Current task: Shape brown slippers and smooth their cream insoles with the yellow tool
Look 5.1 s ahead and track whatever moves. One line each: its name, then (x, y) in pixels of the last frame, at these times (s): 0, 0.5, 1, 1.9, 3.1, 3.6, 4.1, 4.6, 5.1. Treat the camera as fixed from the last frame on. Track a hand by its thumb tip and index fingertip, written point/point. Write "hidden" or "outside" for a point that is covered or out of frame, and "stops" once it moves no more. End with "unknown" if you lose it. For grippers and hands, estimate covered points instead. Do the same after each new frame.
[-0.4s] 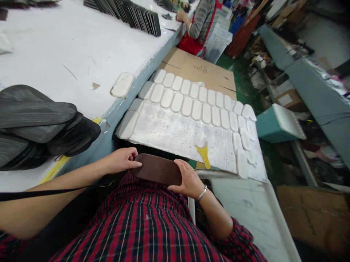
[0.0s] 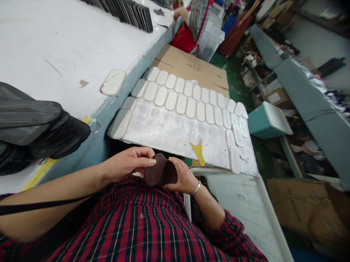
brown leather slipper: (160, 171) (172, 173) (151, 169) (149, 168) (141, 165) (140, 166) (137, 166) (149, 168) (158, 169)
left hand: (154, 161)/(148, 162) (177, 163)/(174, 167) (131, 163)/(125, 163) (128, 158)/(126, 159) (128, 160)/(125, 159) (127, 161)/(126, 160) (126, 162)/(132, 158) (128, 167)/(140, 158) (139, 172)/(147, 158)
right hand: (165, 188)/(168, 159) (166, 188)/(169, 160) (166, 189)/(170, 159) (165, 184)/(168, 159) (145, 179)/(151, 157) (132, 179)/(141, 154) (131, 179)/(137, 154) (131, 177)/(144, 153) (167, 187)/(178, 159)

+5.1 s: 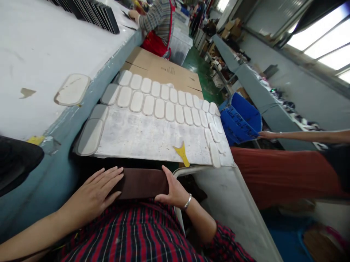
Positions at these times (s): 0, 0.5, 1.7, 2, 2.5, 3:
brown leather slipper: (139, 183) (133, 183) stops
left hand: (117, 192)/(126, 175) (114, 181)/(113, 173) (119, 187)/(110, 170) (120, 191)/(116, 166) (114, 199)/(129, 190) (106, 202)/(117, 188)
right hand: (152, 202)/(161, 168) (157, 177)/(155, 171) (141, 178)/(150, 173) (152, 181)/(157, 165) (141, 208)/(142, 181) (140, 214)/(145, 179)

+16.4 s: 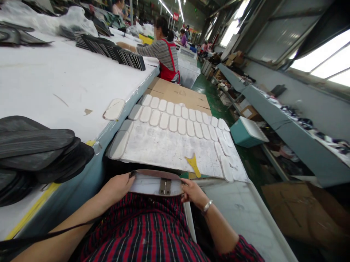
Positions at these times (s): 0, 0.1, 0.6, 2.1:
left hand: (135, 177)/(134, 180) (135, 178)/(136, 171) (145, 171)/(141, 175) (131, 177)/(124, 189)
right hand: (181, 185)/(180, 178) (181, 186)/(181, 177) (173, 174)/(172, 177) (183, 188)/(182, 195)

